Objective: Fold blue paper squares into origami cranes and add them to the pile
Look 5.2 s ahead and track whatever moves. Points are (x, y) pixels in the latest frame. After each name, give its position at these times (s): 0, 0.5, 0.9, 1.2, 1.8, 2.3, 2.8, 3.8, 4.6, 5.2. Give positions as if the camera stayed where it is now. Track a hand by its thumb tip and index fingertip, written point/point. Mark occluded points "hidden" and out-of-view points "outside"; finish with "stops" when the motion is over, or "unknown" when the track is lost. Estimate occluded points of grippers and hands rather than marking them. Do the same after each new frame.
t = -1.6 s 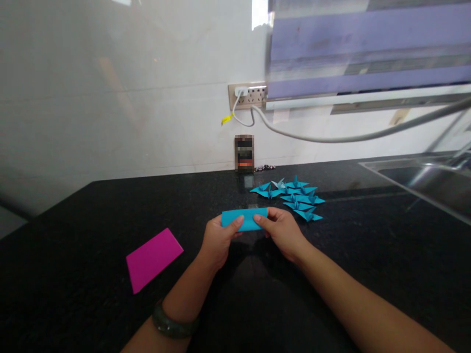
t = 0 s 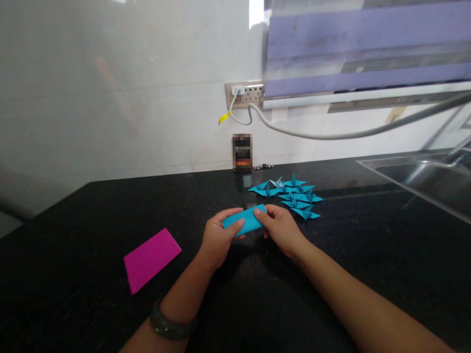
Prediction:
blue paper square: (245, 221) (247, 220) (247, 223) (248, 230) (254, 238) (250, 226) (245, 223) (246, 221) (250, 221) (244, 223)
left hand: (246, 220)/(242, 211) (245, 222)/(242, 211) (243, 220)/(241, 210) (242, 223)/(245, 224) (251, 231)/(250, 234) (244, 222)/(243, 225) (241, 219)/(239, 222) (245, 224)/(247, 213) (226, 214)/(230, 212) (231, 219)/(234, 223)
right hand: (253, 210)/(256, 220) (255, 209)/(258, 219) (254, 212)/(259, 221) (250, 220)/(257, 228) (251, 217)/(253, 218) (247, 224)/(251, 225) (249, 220)/(256, 224) (254, 220)/(251, 224) stops

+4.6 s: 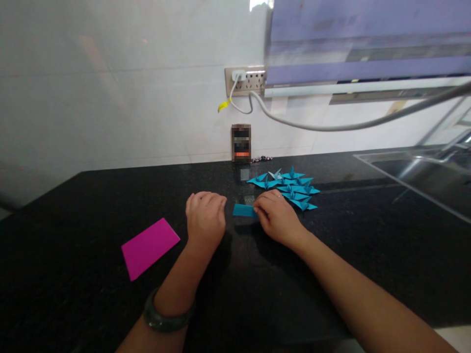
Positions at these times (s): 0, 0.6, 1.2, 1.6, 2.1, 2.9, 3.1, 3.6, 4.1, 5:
blue paper square: (249, 210) (243, 212) (240, 210) (242, 218) (245, 207) (239, 216) (238, 216) (234, 219) (237, 208) (240, 210)
left hand: (226, 203)/(229, 201) (230, 208)/(233, 212) (227, 203)/(229, 207) (239, 210)/(241, 214) (238, 202)/(234, 200) (240, 205)/(239, 209) (238, 202)/(241, 206) (234, 206)/(241, 206) (236, 207)/(238, 203) (245, 209)/(242, 204)
right hand: (256, 208)/(253, 212) (254, 209)/(253, 213) (253, 208)/(253, 214) (248, 211)/(248, 217) (257, 203)/(252, 208) (245, 214)/(252, 223) (245, 212)/(253, 225) (247, 222)/(236, 219) (246, 215)/(246, 218) (248, 208)/(251, 213)

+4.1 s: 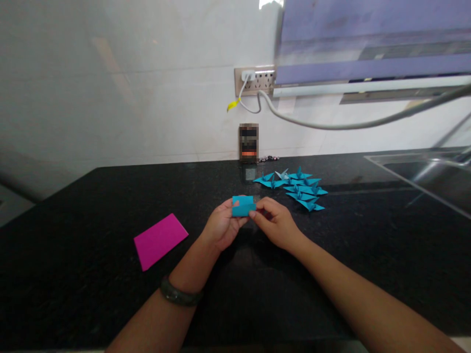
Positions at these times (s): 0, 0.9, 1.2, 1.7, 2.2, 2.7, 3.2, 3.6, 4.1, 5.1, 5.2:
blue paper square: (244, 206) (247, 208) (247, 209) (247, 210) (247, 214) (249, 214) (250, 215) (250, 217) (253, 219) (245, 216) (245, 216)
left hand: (243, 205)/(245, 201) (252, 206)/(249, 202) (252, 207)/(249, 203) (253, 208)/(251, 204) (252, 208)/(250, 205) (246, 200)/(249, 205) (248, 205)/(248, 207) (248, 209)/(247, 211) (251, 213)/(252, 213) (245, 207)/(243, 210) (244, 207)/(242, 210)
right hand: (252, 213)/(252, 216) (255, 207)/(258, 211) (255, 206)/(259, 210) (256, 204)/(258, 206) (256, 206)/(259, 211) (257, 206)/(260, 210) (258, 208)/(260, 211) (259, 206)/(261, 213) (259, 212)/(259, 217) (255, 222)/(255, 217) (255, 223)/(256, 219)

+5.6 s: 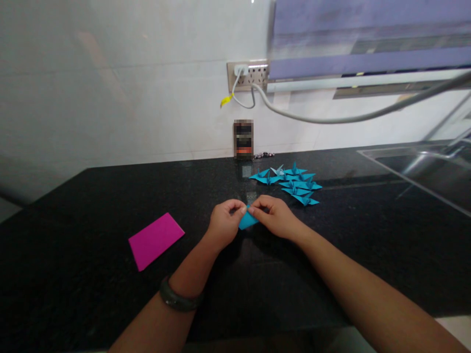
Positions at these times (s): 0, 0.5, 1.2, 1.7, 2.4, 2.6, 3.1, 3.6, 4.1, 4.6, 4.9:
blue paper square: (247, 219) (244, 213) (256, 211) (252, 219) (250, 214) (251, 221) (247, 217) (249, 220) (262, 204) (251, 220) (244, 209)
left hand: (244, 209)/(245, 212) (239, 205)/(240, 207) (249, 210)/(247, 205) (247, 211)/(250, 214) (244, 207)/(245, 212) (248, 210)/(249, 212) (244, 206)/(244, 209) (245, 207)/(245, 212) (240, 203)/(241, 202) (247, 209)/(249, 212) (235, 200)/(236, 202)
right hand: (250, 209)/(251, 214) (253, 212)/(254, 217) (262, 201)/(261, 203) (253, 209)/(252, 213) (255, 204)/(255, 207) (255, 207)/(255, 211) (253, 209)/(253, 212) (251, 206)/(251, 211) (266, 192)/(267, 199) (252, 208)/(252, 212) (259, 205)/(259, 210)

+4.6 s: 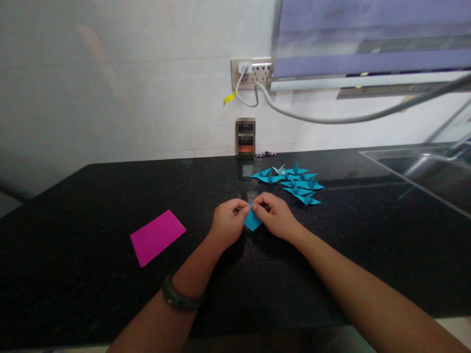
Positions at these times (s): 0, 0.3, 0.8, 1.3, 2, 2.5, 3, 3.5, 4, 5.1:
blue paper square: (252, 219) (246, 207) (242, 204) (246, 207) (258, 210) (257, 210) (250, 218) (254, 212) (250, 221) (249, 225)
left hand: (249, 208)/(250, 211) (237, 199)/(238, 201) (234, 196)/(234, 197) (240, 200)/(239, 202) (254, 205)/(253, 205) (252, 206)/(252, 204) (248, 209)/(250, 204) (249, 210)/(251, 208) (244, 217)/(245, 218) (244, 223)/(247, 219)
right hand: (254, 207)/(254, 210) (261, 204)/(261, 209) (254, 207)/(258, 212) (259, 195)/(264, 207) (257, 198)/(261, 209) (258, 197)/(263, 208) (255, 205)/(251, 201) (258, 201)/(257, 205) (258, 212)/(256, 212) (259, 218)/(252, 216)

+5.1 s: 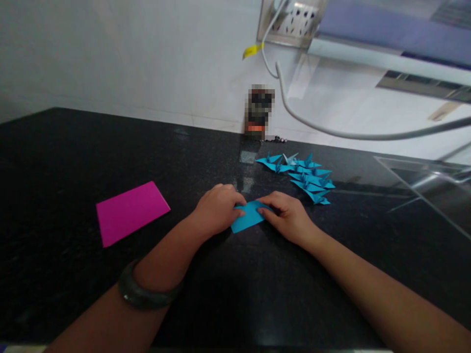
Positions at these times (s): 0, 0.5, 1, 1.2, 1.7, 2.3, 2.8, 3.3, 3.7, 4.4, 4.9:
right hand: (261, 210)/(253, 206) (262, 220)/(251, 214) (266, 224)/(250, 218) (267, 223)/(251, 218) (267, 224)/(252, 219) (268, 224)/(251, 219) (269, 224)/(250, 219) (269, 224)/(252, 220) (269, 225)/(252, 221) (270, 222)/(253, 221) (272, 222)/(251, 222)

